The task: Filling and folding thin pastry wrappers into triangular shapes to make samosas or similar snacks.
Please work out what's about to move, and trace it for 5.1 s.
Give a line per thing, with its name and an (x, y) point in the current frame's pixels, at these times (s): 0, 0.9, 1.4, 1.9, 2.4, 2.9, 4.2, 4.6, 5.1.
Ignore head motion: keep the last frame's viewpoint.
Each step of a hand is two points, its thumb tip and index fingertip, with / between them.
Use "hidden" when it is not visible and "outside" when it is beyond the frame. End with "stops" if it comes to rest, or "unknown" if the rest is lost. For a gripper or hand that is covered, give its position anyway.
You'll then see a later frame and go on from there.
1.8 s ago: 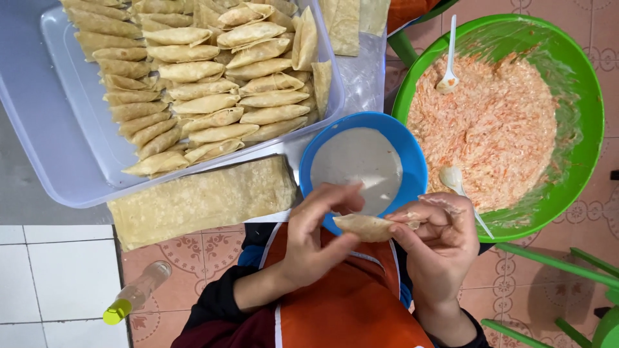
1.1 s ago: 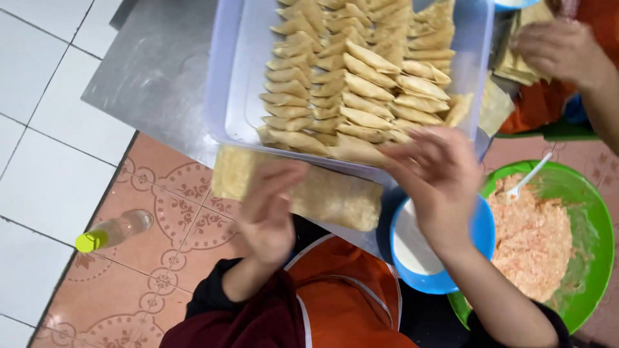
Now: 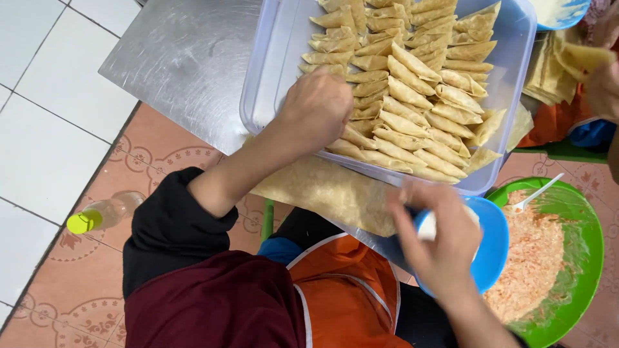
thin pastry wrapper: (324, 191) (324, 191) (358, 208) (357, 202) (355, 206) hidden (485, 334) (490, 342) (503, 326)
left hand: (333, 117)/(334, 122) (274, 181)/(253, 169) (374, 253)/(380, 240) (374, 256)/(372, 224) (299, 201)/(304, 181) (361, 226)/(355, 221) (481, 318)/(493, 319) (482, 326)/(486, 318) (484, 323)/(509, 304)
right hand: (385, 201)/(400, 182) (351, 228)/(370, 202) (369, 243)/(410, 202) (365, 238)/(407, 194) (376, 233)/(413, 192) unknown

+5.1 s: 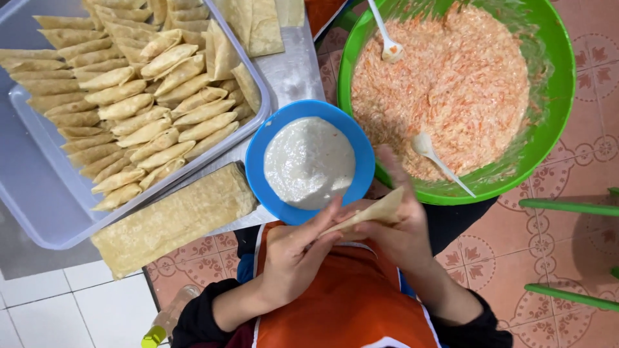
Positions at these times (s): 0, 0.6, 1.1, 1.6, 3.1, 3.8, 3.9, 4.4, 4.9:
thin pastry wrapper: (369, 215) (358, 242) (341, 208) (353, 210) (285, 195) (300, 195) (300, 196) (305, 196) (322, 192)
white plastic spoon: (436, 159) (436, 159) (436, 159) (436, 159) (408, 144) (396, 159) (394, 151) (389, 155) (407, 149)
left hand: (335, 233)/(335, 200) (318, 244)/(313, 205) (309, 200)/(334, 184) (327, 187)/(340, 167) (264, 211)/(262, 167) (282, 212)/(275, 169) (283, 213)/(275, 169) (295, 216)/(280, 167) (313, 212)/(299, 165)
right hand: (351, 228)/(380, 155) (367, 231)/(386, 173) (387, 223)/(416, 164) (376, 205)/(414, 174) (437, 159)/(427, 156) (412, 164)/(406, 167) (415, 161)/(404, 161) (404, 166)/(398, 171) (414, 162)/(408, 152)

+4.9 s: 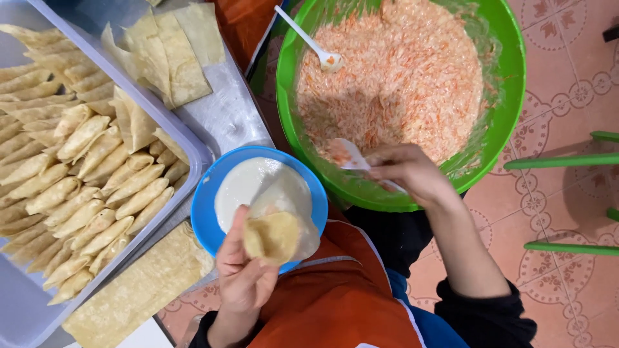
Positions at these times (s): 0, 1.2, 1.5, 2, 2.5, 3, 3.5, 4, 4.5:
thin pastry wrapper: (275, 235) (341, 238) (322, 246) (246, 244) (247, 240) (287, 227) (321, 244) (339, 267) (343, 258)
white plastic spoon: (360, 162) (379, 248) (417, 192) (339, 154) (334, 159) (378, 190) (364, 245) (381, 177) (381, 177)
left hand: (267, 261)/(246, 211) (323, 261)/(328, 207) (302, 277)/(297, 218) (225, 260)/(204, 228) (226, 255)/(207, 223) (286, 254)/(260, 207) (313, 267)/(307, 207) (320, 291)/(319, 226) (328, 280)/(328, 235)
right hand: (369, 177)/(362, 166) (411, 262)/(397, 254) (444, 208)/(434, 205) (361, 162)/(357, 163) (352, 171)/(348, 166) (390, 204)/(384, 201) (389, 259)/(380, 257) (397, 266)/(410, 245) (394, 308)/(399, 297)

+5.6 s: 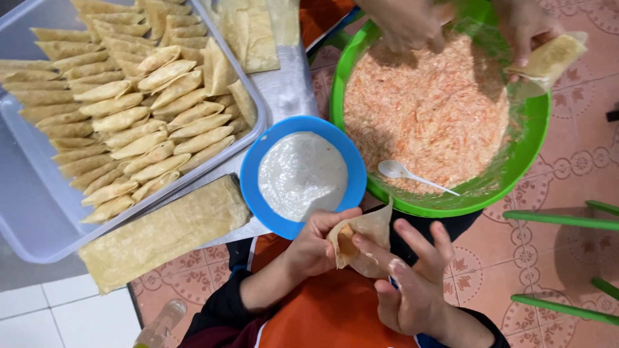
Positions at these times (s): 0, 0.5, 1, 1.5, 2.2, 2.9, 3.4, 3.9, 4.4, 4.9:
thin pastry wrapper: (361, 239) (350, 240) (339, 218) (338, 248) (331, 234) (259, 202) (278, 225) (272, 228) (293, 236) (313, 242)
left hand: (331, 252)/(358, 214) (321, 255)/(353, 215) (335, 221)/(340, 200) (330, 220)/(350, 179) (339, 246)/(313, 161) (253, 204)/(259, 224) (275, 229)/(283, 220) (254, 229)/(277, 189) (277, 253)/(295, 227) (282, 264)/(316, 231)
right hand: (384, 282)/(389, 258) (362, 277)/(362, 259) (342, 258)/(406, 190) (354, 269)/(331, 254) (342, 257)/(371, 164) (313, 211)/(279, 198) (303, 192)/(265, 198) (320, 186)/(321, 154) (309, 229)/(323, 197) (330, 258)/(330, 229)

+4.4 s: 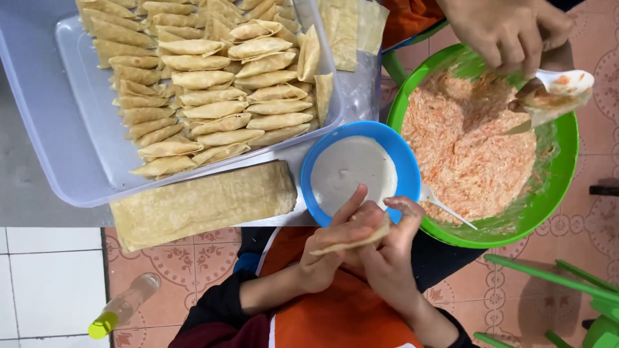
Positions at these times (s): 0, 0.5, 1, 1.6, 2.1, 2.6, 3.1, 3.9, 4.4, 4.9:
thin pastry wrapper: (356, 238) (372, 250) (365, 231) (379, 214) (361, 224) (367, 246) (364, 238) (356, 246) (296, 209) (234, 171)
left hand: (345, 251)/(369, 231) (356, 263)/(386, 239) (371, 230)/(382, 213) (383, 244)/(385, 233) (371, 232)/(373, 192) (374, 247)/(384, 208) (381, 251)/(370, 177) (373, 230)/(381, 201) (171, 125)/(179, 118) (198, 138)/(194, 131)
right hand: (365, 234)/(387, 207) (385, 266)/(390, 239) (400, 228)/(430, 198) (417, 223)/(450, 196) (396, 223)/(400, 200) (415, 214)/(421, 187) (372, 237)/(385, 200) (369, 218)/(384, 178) (437, 219)/(456, 199) (387, 232)/(403, 208)

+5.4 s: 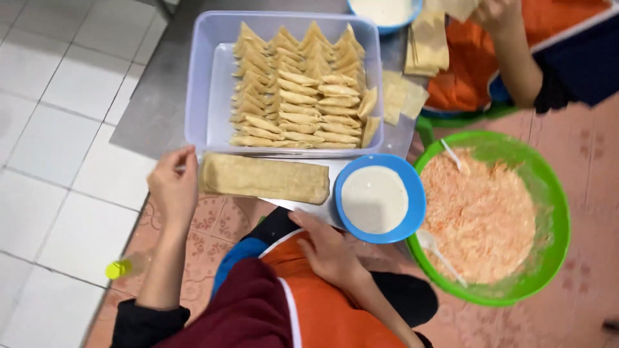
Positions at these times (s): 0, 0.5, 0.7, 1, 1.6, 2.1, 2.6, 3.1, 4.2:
thin pastry wrapper: (265, 178) (265, 178) (259, 177) (264, 175) (307, 183) (288, 218) (372, 255) (381, 271) (402, 277)
left hand: (194, 149)/(194, 151) (222, 184)/(213, 181) (227, 183)/(219, 179) (256, 200)/(258, 188) (248, 202)/(248, 170) (285, 228)/(293, 197) (356, 250)/(374, 235) (351, 260)/(369, 232) (399, 254)/(417, 260)
right hand: (304, 238)/(295, 215) (286, 219)/(298, 186) (277, 213)/(299, 181) (260, 197)/(286, 172) (324, 198)/(349, 181) (312, 224)/(330, 191) (400, 246)/(423, 224) (385, 266)/(381, 245) (412, 276)/(445, 265)

